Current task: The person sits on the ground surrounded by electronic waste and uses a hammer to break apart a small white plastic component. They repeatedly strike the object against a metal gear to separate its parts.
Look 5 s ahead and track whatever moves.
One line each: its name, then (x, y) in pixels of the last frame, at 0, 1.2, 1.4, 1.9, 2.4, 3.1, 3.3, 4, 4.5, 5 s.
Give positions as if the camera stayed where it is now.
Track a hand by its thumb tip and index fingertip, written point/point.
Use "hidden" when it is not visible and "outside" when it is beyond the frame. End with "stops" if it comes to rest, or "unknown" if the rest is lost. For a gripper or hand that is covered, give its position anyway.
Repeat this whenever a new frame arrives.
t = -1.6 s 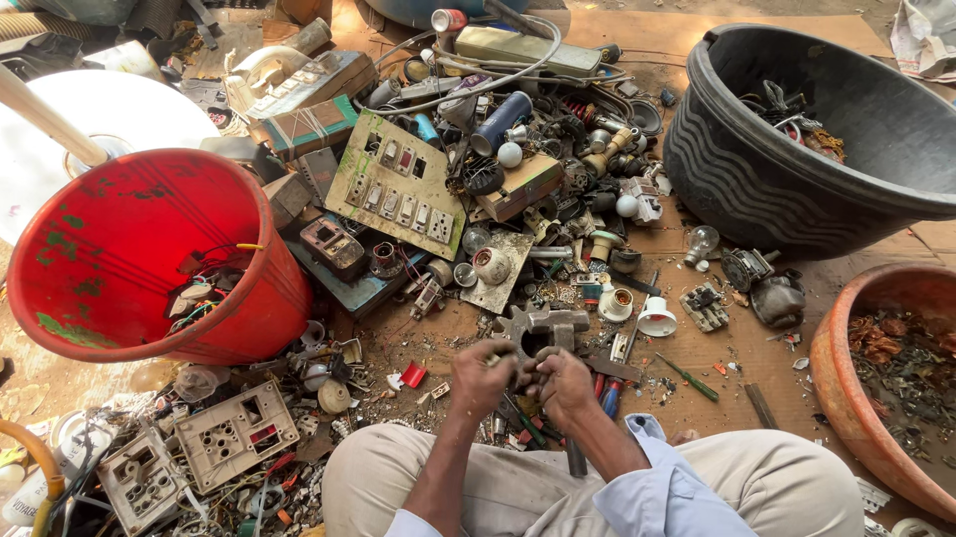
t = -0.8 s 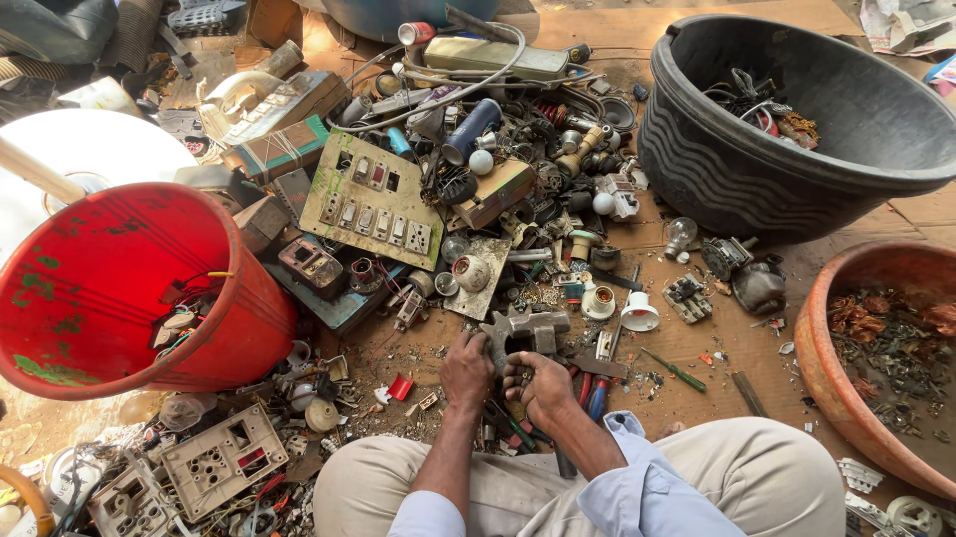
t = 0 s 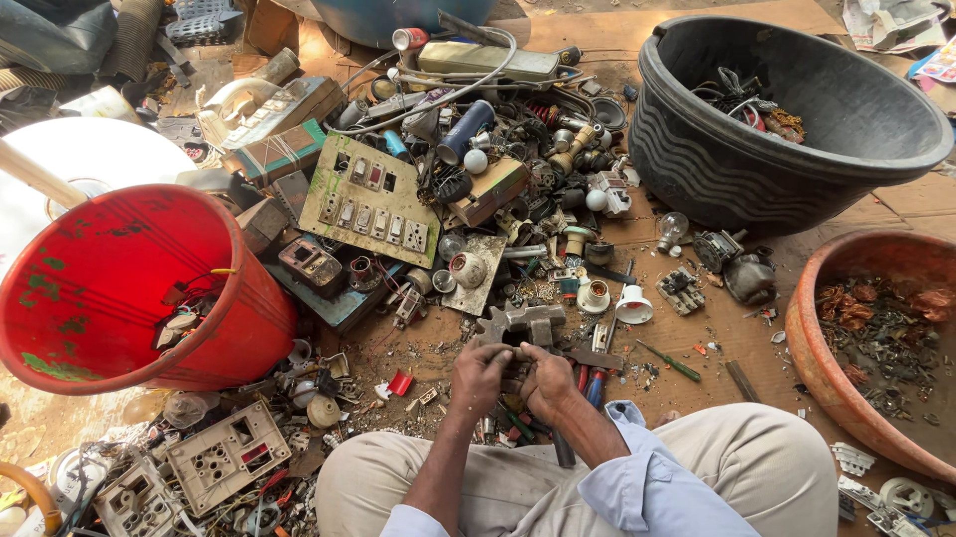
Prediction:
small dark electrical part: (515, 354) (510, 359) (511, 360) (508, 358) (511, 357) (487, 346) stops
left hand: (507, 352)/(510, 347) (506, 355)/(504, 353) (506, 355)/(507, 353) (502, 354)/(503, 352) (505, 356)/(506, 356) (491, 349)/(492, 346) (490, 348)/(492, 343) (489, 353)/(490, 351) stops
right hand: (528, 343)/(512, 349) (519, 348)/(512, 363) (520, 347)/(513, 360) (517, 347)/(513, 357) (517, 352)/(512, 362) (711, 287)/(681, 295) (922, 271)/(899, 270) (538, 387)/(558, 370) (534, 389)/(542, 349) (537, 383)/(544, 346)

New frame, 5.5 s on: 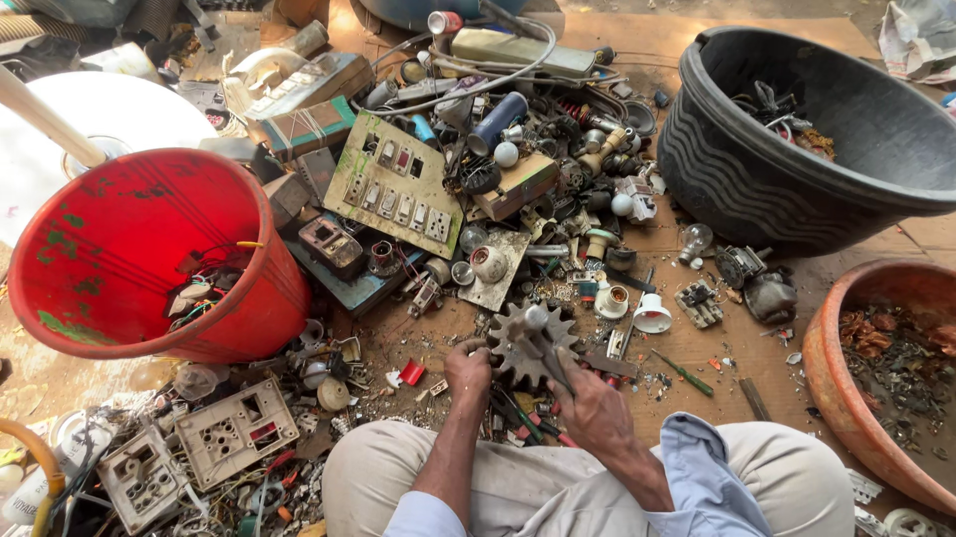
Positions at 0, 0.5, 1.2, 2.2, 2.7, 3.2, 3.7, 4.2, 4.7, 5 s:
metal hammer: (553, 364) (553, 368) (572, 374) (560, 385) (560, 385) (560, 385) (556, 389) (551, 396) (561, 388) (561, 388)
small dark electrical part: (484, 351) (486, 355) (495, 350) (549, 381) hidden hidden hidden hidden hidden hidden
small white plastic socket: hidden hidden hidden hidden hidden hidden (483, 385) (475, 373) (506, 385) (512, 385)
left hand: (485, 355)/(487, 346) (487, 356)/(489, 348) (495, 353)/(497, 344) (540, 374)/(538, 382) (512, 347)/(509, 345) (437, 340)/(439, 347) (482, 402)/(490, 347) (454, 355)/(470, 355) (482, 361)/(488, 370) (495, 361)/(518, 381)
right hand: (551, 388)/(562, 350) (551, 387)/(556, 348) (561, 375)/(564, 357) (562, 371)/(545, 384) (917, 345)/outside (579, 374)/(583, 352) (551, 402)/(571, 374) (537, 404)/(547, 399) (513, 405)/(515, 370) (514, 405)/(513, 382)

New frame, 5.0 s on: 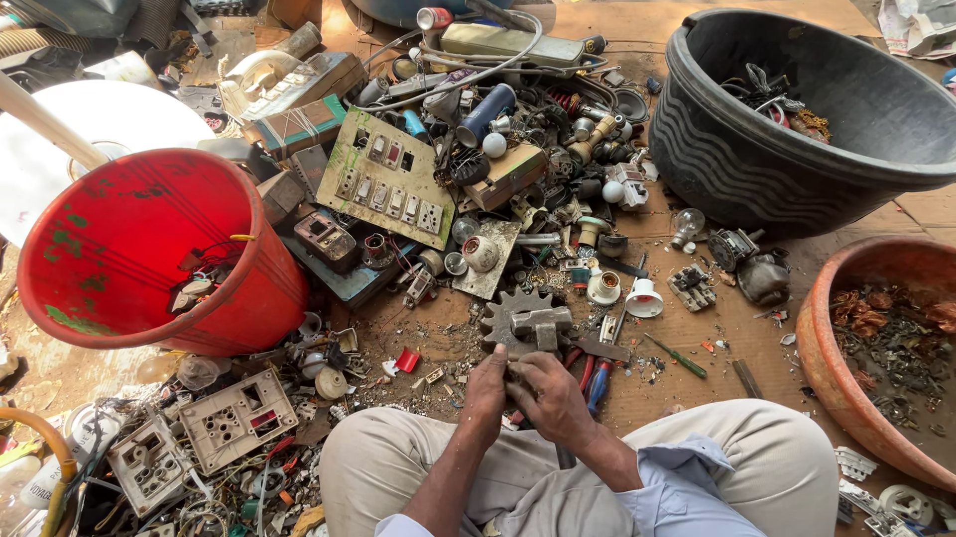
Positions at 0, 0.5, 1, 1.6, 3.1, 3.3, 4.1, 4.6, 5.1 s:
small white plastic socket: (509, 367) (473, 366) (464, 363) (467, 358) (497, 360) (498, 358) (462, 335) (504, 332) (502, 328)
green-handled screwdriver: (513, 400) (508, 398) (510, 389) (501, 388) (512, 390) (514, 392) (520, 378) hidden hidden
left hand: (494, 344)/(517, 364) (459, 339)/(478, 341) (435, 337)/(469, 342) (431, 331)/(467, 340) (481, 340)/(499, 352) (479, 340)/(497, 353) (467, 330)/(470, 318) (512, 332)/(492, 315) (506, 344)/(482, 310)
right hand: (510, 385)/(510, 363) (516, 423)/(516, 415) (526, 402)/(521, 389) (504, 394)/(515, 405) (510, 390)/(507, 404) (510, 392)/(513, 398) (518, 392)/(524, 393) (535, 375)/(550, 377) (556, 359)/(564, 335)

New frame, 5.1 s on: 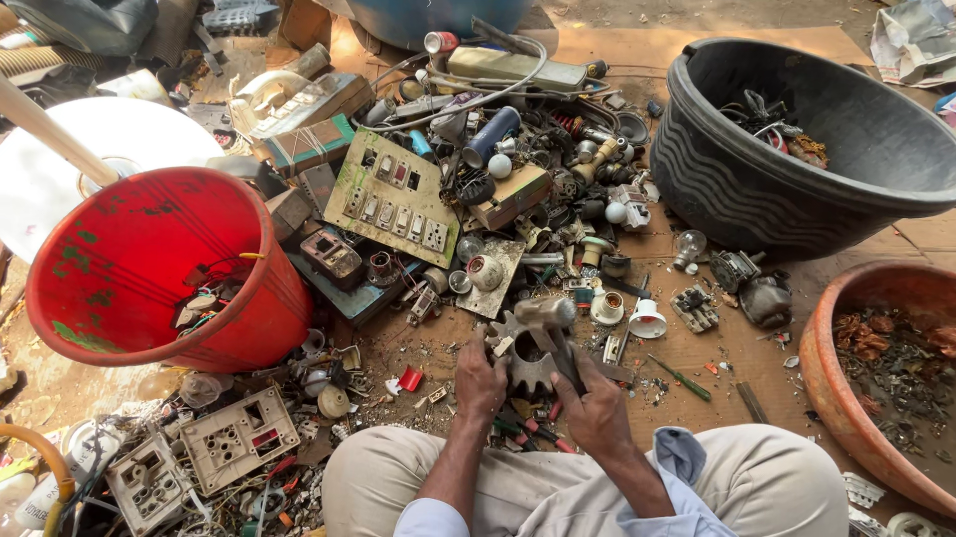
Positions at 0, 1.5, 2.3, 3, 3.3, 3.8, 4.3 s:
metal hammer: (565, 365) (530, 370) (531, 363) (558, 371) (565, 385) (552, 394) (551, 389)
left hand: (507, 361)/(484, 327) (498, 351)/(487, 329) (497, 354)/(480, 325) (482, 355)/(478, 340) (467, 359)/(459, 350) (463, 349)/(470, 346) (458, 328)/(460, 324)
right hand: (558, 377)/(566, 353) (533, 388)/(544, 355) (539, 388)/(547, 351) (548, 375)/(551, 358) (551, 381)/(552, 386) (539, 401)/(560, 395) (539, 398)/(563, 392)

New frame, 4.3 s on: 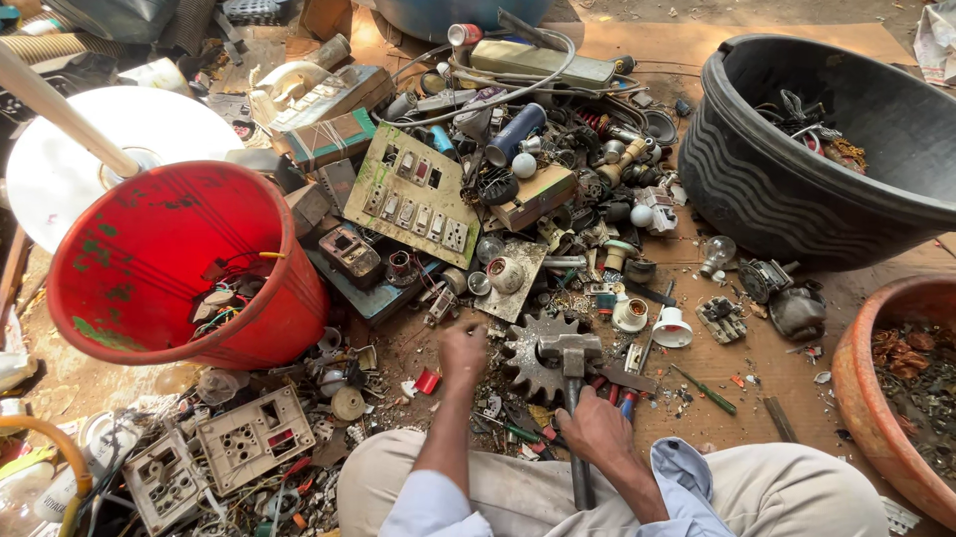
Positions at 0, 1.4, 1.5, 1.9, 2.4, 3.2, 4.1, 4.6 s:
metal hammer: (575, 403) (585, 379) (573, 378) (570, 383) (587, 380) (584, 402) (539, 386) (539, 386)
small white plastic socket: hidden (513, 349) (514, 350) (511, 356) hidden hidden hidden (514, 377)
left hand: (479, 333)/(480, 328) (508, 341)/(513, 333) (508, 342)/(512, 335) (506, 344)/(510, 336) (457, 340)/(452, 333) (465, 349)/(469, 350) (404, 319)/(411, 312) (448, 324)/(452, 325)
right hand: (562, 410)/(586, 405) (568, 391)/(582, 358) (560, 392)/(573, 360) (558, 399)/(568, 361) (569, 389)/(584, 357) (564, 402)/(582, 379) (478, 361)/(479, 351) (517, 379)/(516, 370)

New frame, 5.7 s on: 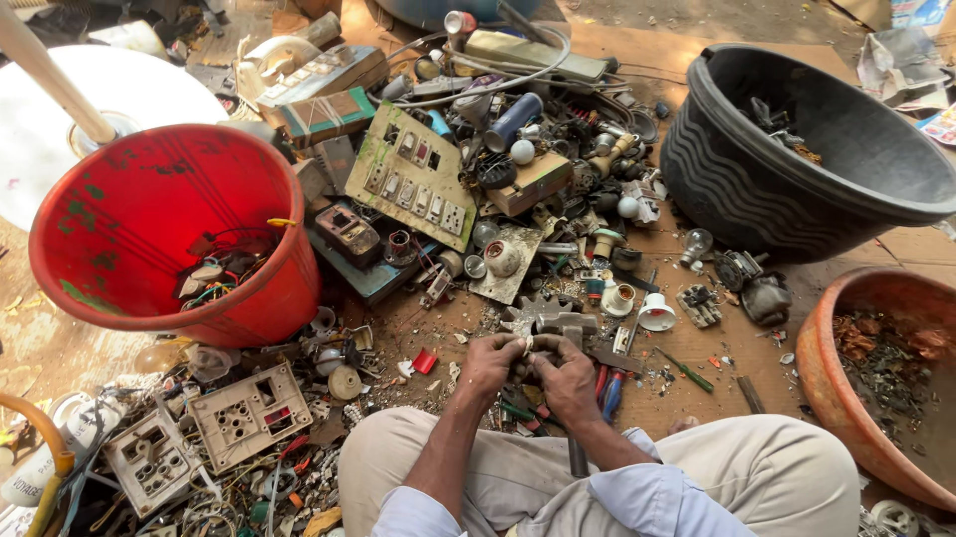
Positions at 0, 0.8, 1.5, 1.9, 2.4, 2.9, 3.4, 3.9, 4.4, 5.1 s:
metal hammer: (574, 377) (590, 380) (598, 373) (590, 391) stops
small white plastic socket: (527, 345) (525, 330) (519, 338) (522, 343) (560, 380) (558, 399) (555, 398) stops
left hand: (524, 340)/(529, 342) (504, 315)/(508, 329) (512, 335)/(515, 332) (524, 342)/(525, 343) (548, 372)/(553, 386) (544, 395)/(552, 396) (548, 396)/(553, 402) (552, 394)/(558, 396) (546, 384)/(547, 402) (546, 383)/(550, 403)
right hand: (531, 356)/(532, 339) (576, 366)/(570, 374) (580, 376)/(587, 355) (577, 383)/(592, 370) (568, 384)/(565, 367) (569, 404)/(560, 385) (562, 403)/(558, 389) stops

